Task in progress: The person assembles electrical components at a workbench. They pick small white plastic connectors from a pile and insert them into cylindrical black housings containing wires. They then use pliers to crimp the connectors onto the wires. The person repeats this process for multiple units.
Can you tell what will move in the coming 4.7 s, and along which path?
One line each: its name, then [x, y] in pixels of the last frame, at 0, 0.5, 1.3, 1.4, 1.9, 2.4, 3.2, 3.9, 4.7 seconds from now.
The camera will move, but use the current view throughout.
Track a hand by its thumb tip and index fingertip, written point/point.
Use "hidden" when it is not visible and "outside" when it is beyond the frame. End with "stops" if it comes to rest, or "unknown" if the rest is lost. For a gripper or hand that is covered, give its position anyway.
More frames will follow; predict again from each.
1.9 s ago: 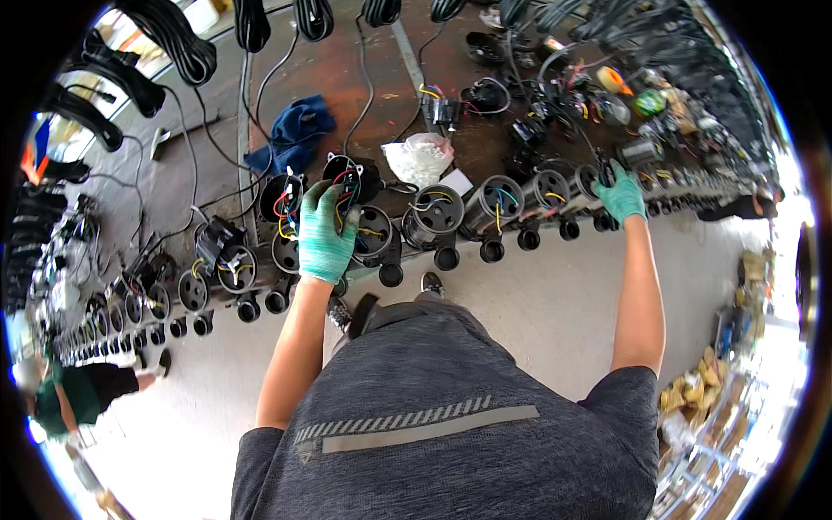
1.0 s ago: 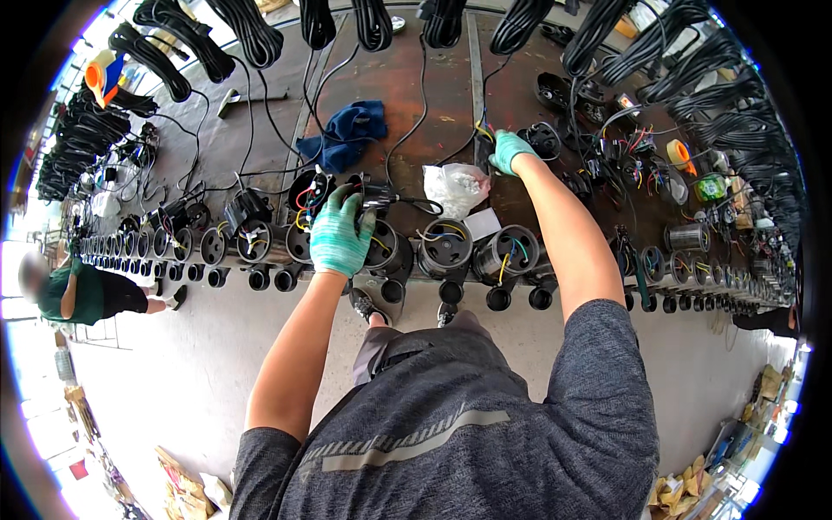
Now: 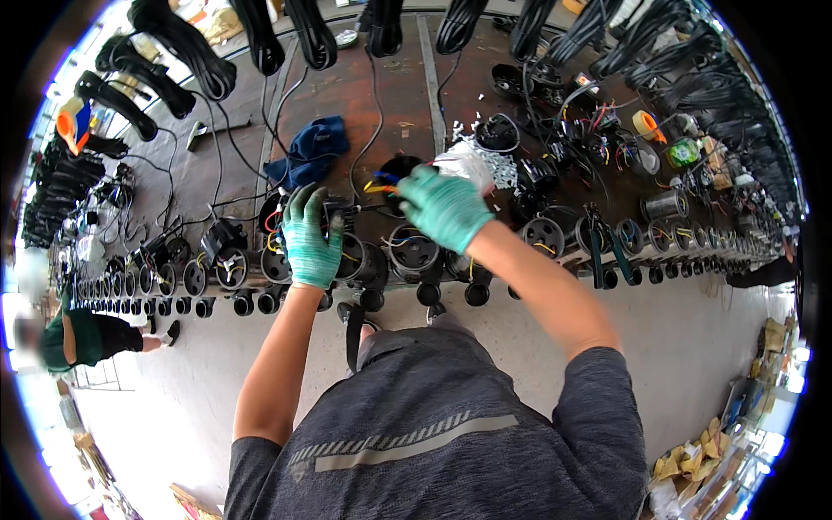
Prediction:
black pump cap with wires and power cord: [398, 182] [368, 179] [355, 194] stops
clear plastic bag of connectors: [464, 166] [464, 166] [466, 192] [463, 195] [459, 190] [435, 208] [420, 186] stops
round black cover with grey cable loop: [497, 134] [497, 134] [489, 126] [488, 128] [526, 127] [533, 127] [533, 127] [533, 127] [540, 136]
left hand: [334, 216]/[321, 187] [346, 175]/[351, 168] [473, 185]/[471, 174] [465, 191]/[464, 180] [438, 203]/[444, 197] [403, 219]/[406, 211] [404, 215]/[403, 197] [408, 219]/[408, 209] [410, 220]/[408, 210]
right hand: [407, 208]/[406, 194] [451, 191]/[442, 177] [496, 142]/[479, 124] [500, 145]/[477, 128] [531, 127]/[519, 123] [463, 195]/[465, 199] [531, 221]/[524, 211] [519, 210]/[526, 191] [550, 182]/[548, 177]

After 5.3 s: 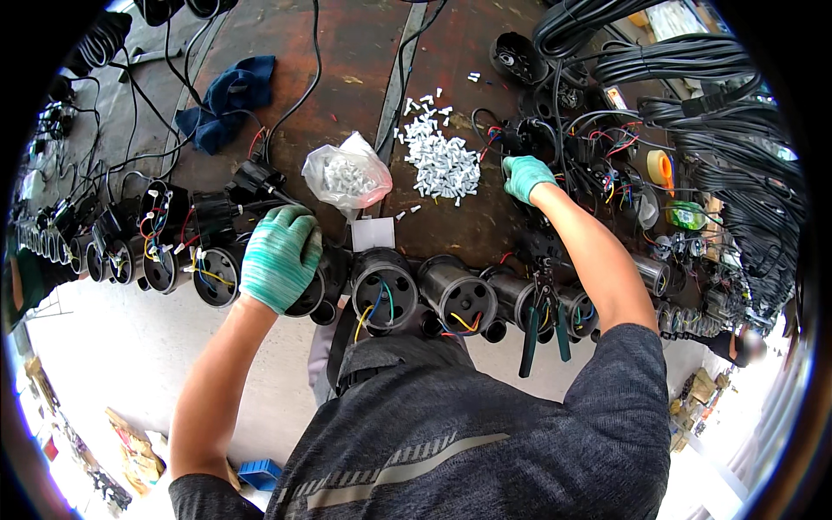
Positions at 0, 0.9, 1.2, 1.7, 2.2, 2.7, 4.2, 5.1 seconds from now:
pile of small white connectors: [441, 161] [424, 140] [432, 152] [426, 146] [444, 153] [444, 153] [444, 153] [449, 173]
right hand: [512, 182]/[508, 175] [419, 183]/[409, 159] [420, 173]/[423, 164] [410, 157]/[417, 154] [335, 185]/[328, 172] [329, 180]/[325, 175] [419, 89]/[425, 83] [420, 146]/[420, 137]

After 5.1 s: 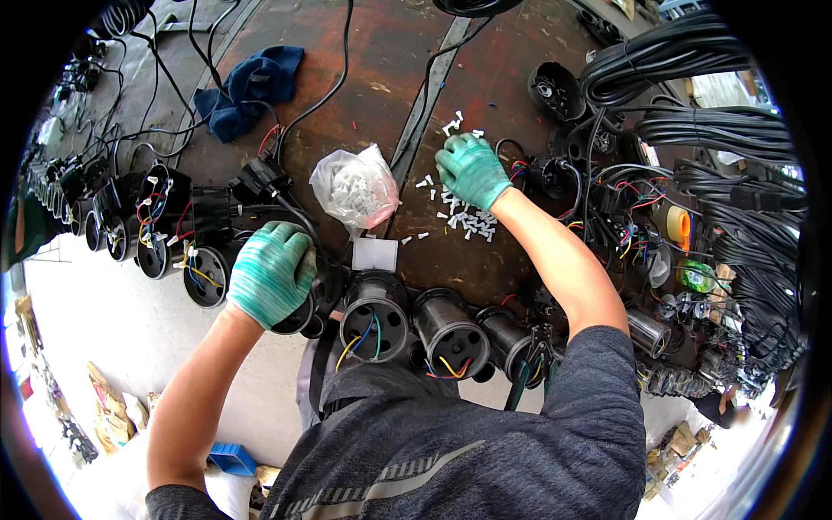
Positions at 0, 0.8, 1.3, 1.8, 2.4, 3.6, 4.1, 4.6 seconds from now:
pile of small white connectors: [465, 205] [460, 195] [443, 185] [435, 187] [447, 199] stops
right hand: [441, 168]/[443, 159] [457, 241]/[443, 184] [445, 203]/[444, 186] [441, 185]/[451, 183] [328, 190]/[330, 179] [421, 243]/[412, 236] [435, 236]/[425, 227] [395, 200]/[382, 190]

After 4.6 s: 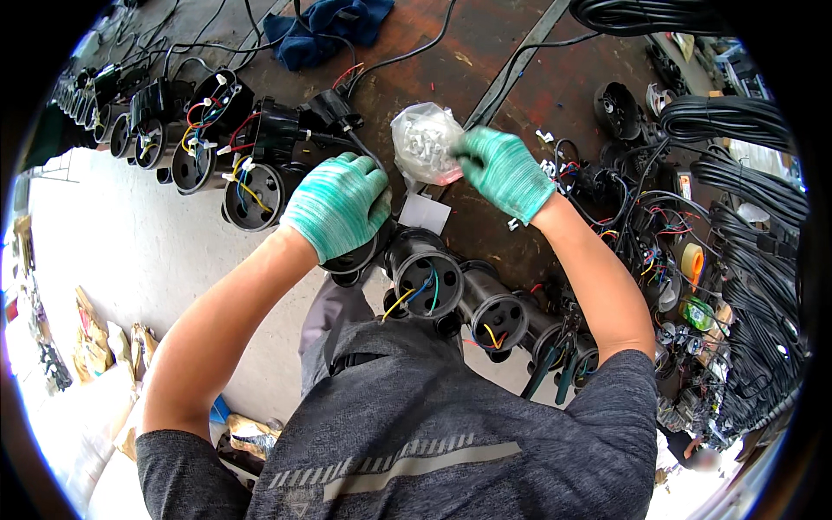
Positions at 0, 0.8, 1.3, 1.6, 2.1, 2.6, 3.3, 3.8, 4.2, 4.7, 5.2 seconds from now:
round black cover with grey cable loop: [594, 183] [594, 183] [594, 183] [594, 183] [594, 183] [598, 182] [600, 147] stops
pile of small white connectors: [547, 170] [547, 170] [547, 170] [504, 180] [505, 169] [525, 182] [525, 182] [530, 184] [514, 180] [510, 176] [505, 178]
right hand: [463, 167]/[452, 154] [450, 205]/[451, 195] [458, 169]/[460, 166] [482, 155]/[490, 150] [503, 160]/[493, 144] [574, 207]/[569, 203] [573, 187]/[581, 188] [547, 202]/[553, 192] [555, 184]/[556, 166] [534, 156]/[542, 132] [509, 218]/[522, 166]

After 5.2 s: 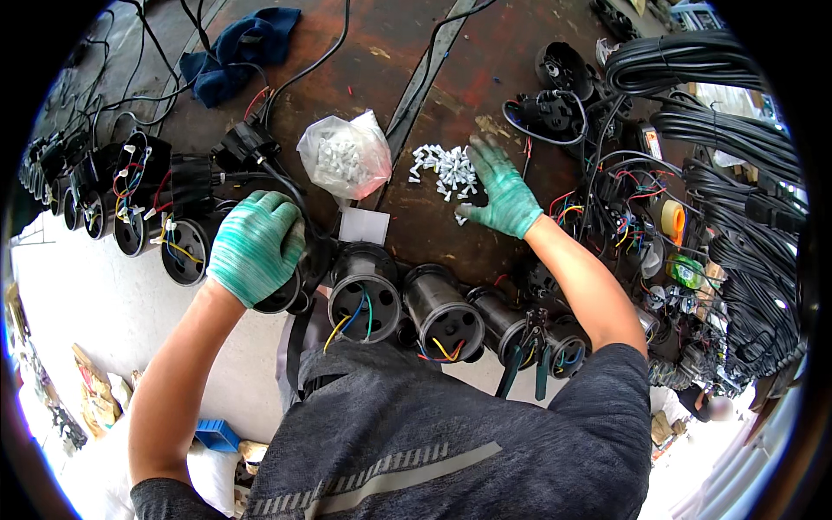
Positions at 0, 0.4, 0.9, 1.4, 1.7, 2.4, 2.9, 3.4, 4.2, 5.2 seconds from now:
pile of small white connectors: [449, 169] [444, 168] [420, 166] [441, 167] [439, 165] [436, 158] [466, 172] stops
right hand: [460, 210]/[465, 152] [451, 218]/[457, 155] [416, 189]/[406, 162] [435, 196]/[424, 160] [431, 176]/[436, 166] [407, 151]/[422, 154] [322, 160]/[319, 148] [294, 156]/[317, 156] [452, 188]/[476, 137] [458, 168]/[473, 174]

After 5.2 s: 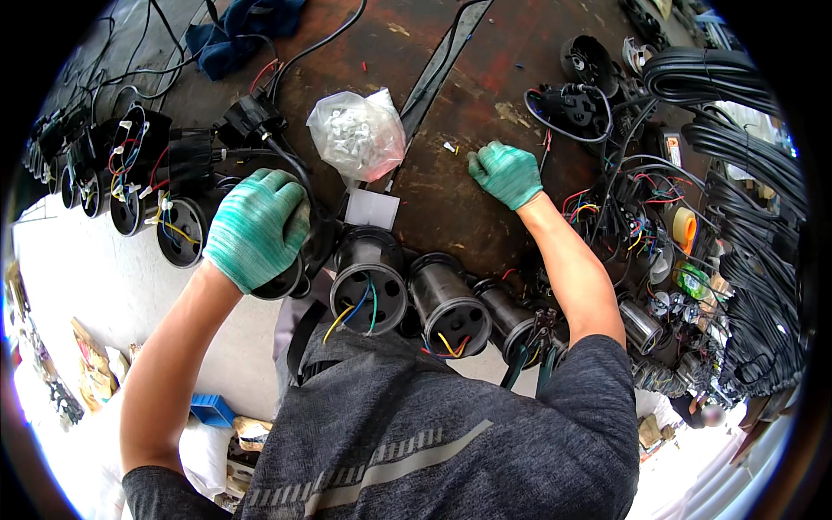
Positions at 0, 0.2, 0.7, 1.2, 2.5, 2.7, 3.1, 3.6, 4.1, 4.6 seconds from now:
pile of small white connectors: [481, 161] [489, 147] [506, 182] [506, 182] [490, 179] [492, 178] [497, 176] [494, 172] [355, 142] hidden
left hand: [295, 211]/[297, 198] [297, 212]/[299, 199] [303, 207]/[299, 201] [301, 207]/[299, 198] [301, 204]/[300, 194] [303, 204]/[300, 194] [304, 204]/[301, 194] [305, 205]/[301, 195] [307, 203]/[301, 194] [312, 174]/[320, 154]
right hand: [472, 155]/[487, 162] [470, 136]/[489, 150] [314, 135]/[327, 123] [450, 91]/[458, 87] [484, 185]/[486, 168] [492, 186]/[490, 172] [492, 186]/[490, 173] [496, 193]/[495, 179] [375, 142]/[367, 129] [450, 135]/[453, 124]

